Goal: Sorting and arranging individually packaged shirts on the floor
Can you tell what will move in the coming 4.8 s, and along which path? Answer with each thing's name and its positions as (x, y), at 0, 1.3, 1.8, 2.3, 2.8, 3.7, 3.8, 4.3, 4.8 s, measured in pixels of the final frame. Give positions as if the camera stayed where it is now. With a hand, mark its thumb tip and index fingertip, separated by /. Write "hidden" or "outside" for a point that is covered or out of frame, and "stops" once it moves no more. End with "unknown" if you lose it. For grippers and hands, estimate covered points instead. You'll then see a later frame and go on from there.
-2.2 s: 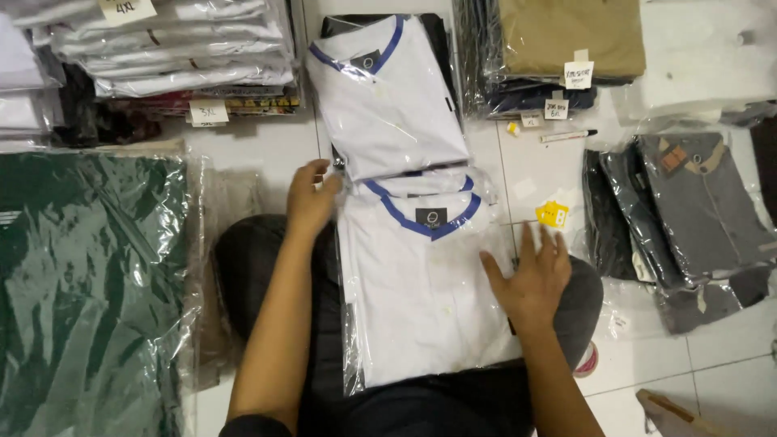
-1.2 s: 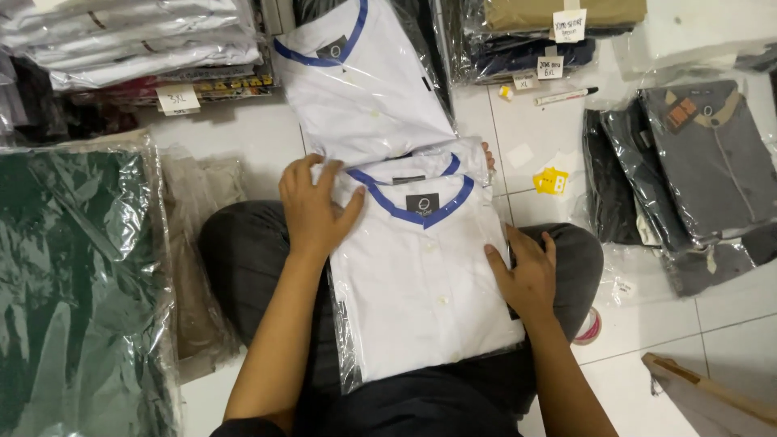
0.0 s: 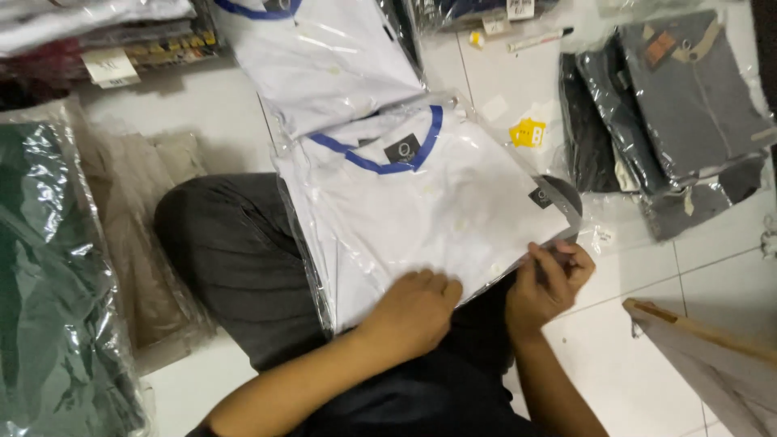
bagged white shirt with blue collar: (431, 218) (447, 224) (449, 224) (455, 233) (446, 229) stops
left hand: (443, 313)/(451, 288) (455, 222)/(471, 198) (456, 222)/(471, 194) (452, 222)/(470, 195) (460, 232)/(464, 195) (526, 346)/(529, 334) (524, 348)/(529, 331) (530, 365)/(533, 337) (523, 351)/(530, 337)
right hand: (527, 252)/(528, 250) (517, 247)/(477, 233) (534, 262)/(501, 238) (506, 274)/(492, 258) (582, 332)/(573, 328) (457, 233)/(444, 199) (442, 210)/(428, 178) (430, 205)/(437, 162) (431, 211)/(438, 202)

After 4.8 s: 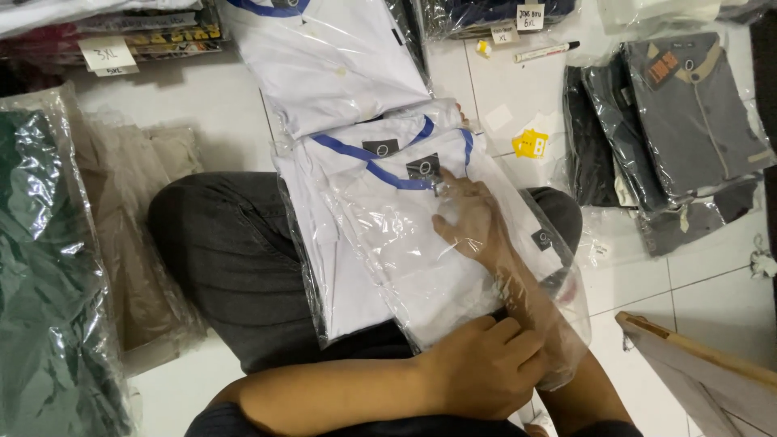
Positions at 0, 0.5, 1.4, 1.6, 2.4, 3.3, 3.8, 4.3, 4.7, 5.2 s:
bagged white shirt with blue collar: (447, 240) (449, 241) (444, 236) (444, 239) (443, 226) (431, 207) (435, 218) (432, 215) (440, 220) (564, 181)
left hand: (531, 371)/(539, 357) (525, 375)/(534, 359) (539, 401)/(540, 364) (520, 343)/(524, 315) (352, 146)/(343, 143) (410, 336)/(418, 328) (396, 344)/(411, 330) (409, 358)/(425, 345) (426, 367)/(440, 355) (489, 414)/(540, 355)
right hand: (436, 219)/(444, 211) (433, 238)/(439, 221) (425, 269)/(424, 219) (458, 278)/(444, 238) (513, 327)/(499, 310) (469, 334)/(463, 322) (578, 224)/(577, 212) (536, 212)/(535, 208) (560, 193)/(554, 190) (574, 166)/(581, 127)

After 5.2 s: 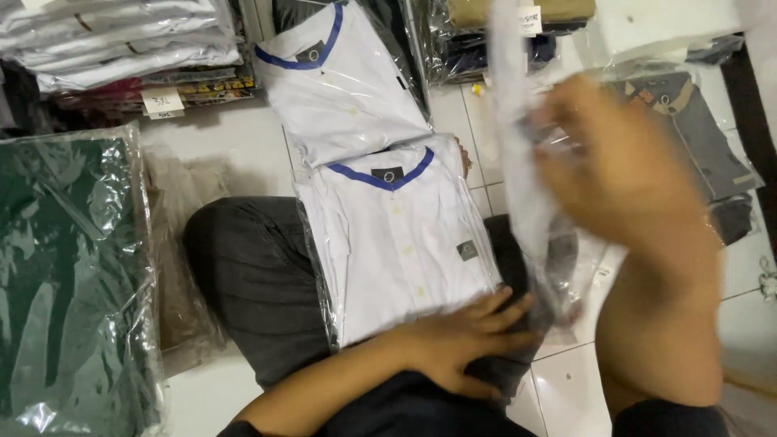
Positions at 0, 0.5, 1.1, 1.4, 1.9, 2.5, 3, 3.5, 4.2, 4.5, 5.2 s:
bagged white shirt with blue collar: (528, 170) (407, 212) (413, 227) (414, 226) (415, 225) (413, 224) (411, 221) (415, 221) (400, 191) (502, 195) (540, 140)
left hand: (489, 398)/(533, 339) (396, 385)/(413, 376) (359, 349)/(371, 315) (350, 327)/(365, 310) (351, 313)/(353, 302) (332, 283)/(337, 277) (326, 278)/(331, 275) (337, 269)/(327, 267) (354, 239)/(347, 212) (364, 224)/(352, 159) (350, 134)/(367, 107)
right hand: (534, 157)/(535, 124) (425, 268)/(403, 242) (533, 344)/(493, 268) (514, 313)/(498, 271) (515, 263)/(509, 259) (509, 241)/(503, 232) (489, 213)/(493, 215) (434, 283)/(430, 238) (477, 241)/(479, 206) (613, 218)/(591, 181) (603, 189)/(620, 170)

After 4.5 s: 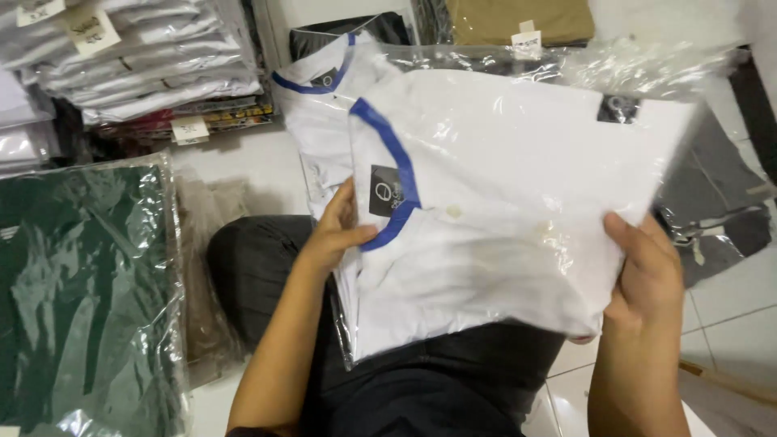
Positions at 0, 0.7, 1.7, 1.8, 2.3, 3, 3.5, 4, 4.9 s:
bagged white shirt with blue collar: (504, 206) (540, 159) (536, 147) stops
bagged white shirt with blue collar: (341, 216) (341, 216) (423, 260) (425, 259) (442, 242) (453, 263) (431, 264) (427, 271) (417, 259)
left hand: (375, 235)/(365, 175) (363, 152)/(379, 128) (349, 219)/(342, 181) (348, 230)/(345, 184) (379, 211)/(341, 145) (345, 278)/(360, 254) (336, 295)/(349, 255) (335, 299)/(349, 258) (333, 290)/(344, 260)
right hand: (611, 228)/(589, 195) (605, 203)/(621, 186) (448, 272)/(464, 228) (449, 281)/(460, 240) (535, 286)/(527, 278) (592, 292)/(546, 276) (516, 291)/(509, 283) (545, 282)/(522, 280) (574, 260)/(551, 263)

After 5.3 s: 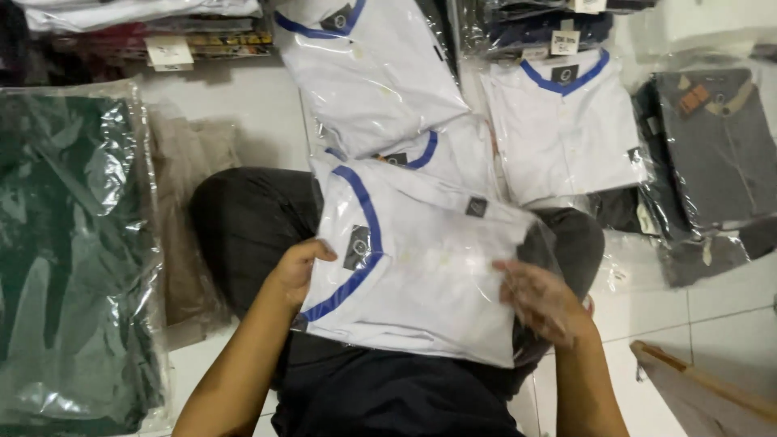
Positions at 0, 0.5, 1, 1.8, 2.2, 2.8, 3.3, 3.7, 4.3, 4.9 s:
bagged white shirt with blue collar: (419, 265) (417, 269) (415, 272) (424, 268) (427, 263) (420, 261) (521, 296) (556, 283) (536, 292) (555, 283)
left hand: (328, 262)/(349, 246) (331, 266)/(349, 249) (336, 269)/(357, 246) (337, 268)/(359, 230) (344, 263)/(364, 235) (346, 286)/(354, 246) (401, 310)/(431, 267) (493, 248)/(499, 208) (660, 255)/(647, 245) (675, 195)/(661, 184)
right hand: (524, 296)/(500, 270) (474, 288)/(458, 272) (398, 320)/(371, 268) (414, 331)/(402, 277) (411, 320)/(389, 253) (548, 299)/(522, 273) (758, 417)/(769, 345) (675, 371)/(664, 353) (635, 388)/(595, 363) (654, 373)/(653, 355)

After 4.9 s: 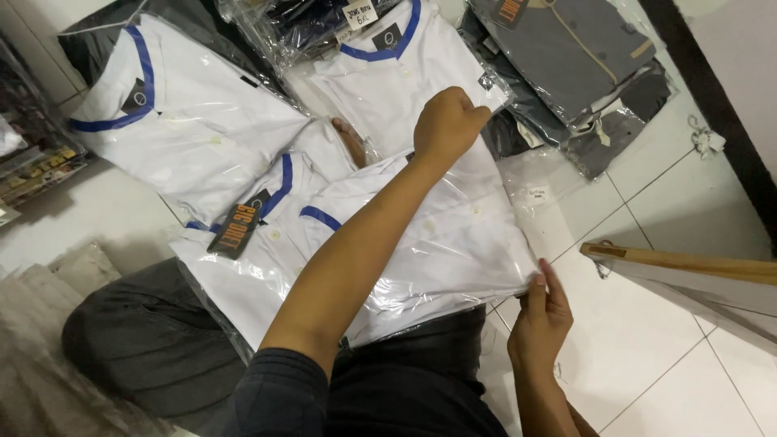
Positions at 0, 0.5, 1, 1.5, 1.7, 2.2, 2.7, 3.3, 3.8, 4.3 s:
bagged white shirt with blue collar: (425, 243) (427, 235) (427, 238) (419, 245) (428, 243) (430, 241) (450, 234) (552, 221) (535, 208) (509, 203)
left hand: (477, 114)/(463, 109) (467, 134)/(483, 90) (463, 126)/(447, 129) (488, 156)/(472, 151) (529, 190)/(518, 161) (362, 199)/(339, 188) (411, 227)/(377, 163) (506, 217)/(506, 133) (189, 228)/(157, 243) (184, 263)/(117, 237)
right hand: (538, 279)/(539, 261) (536, 274)/(523, 268) (535, 269)/(525, 260) (525, 279)/(519, 259) (503, 249)/(509, 214) (505, 240)/(507, 225) (526, 235)/(545, 233) (598, 262)/(605, 261) (565, 239)/(582, 243) (365, 220)/(372, 194)

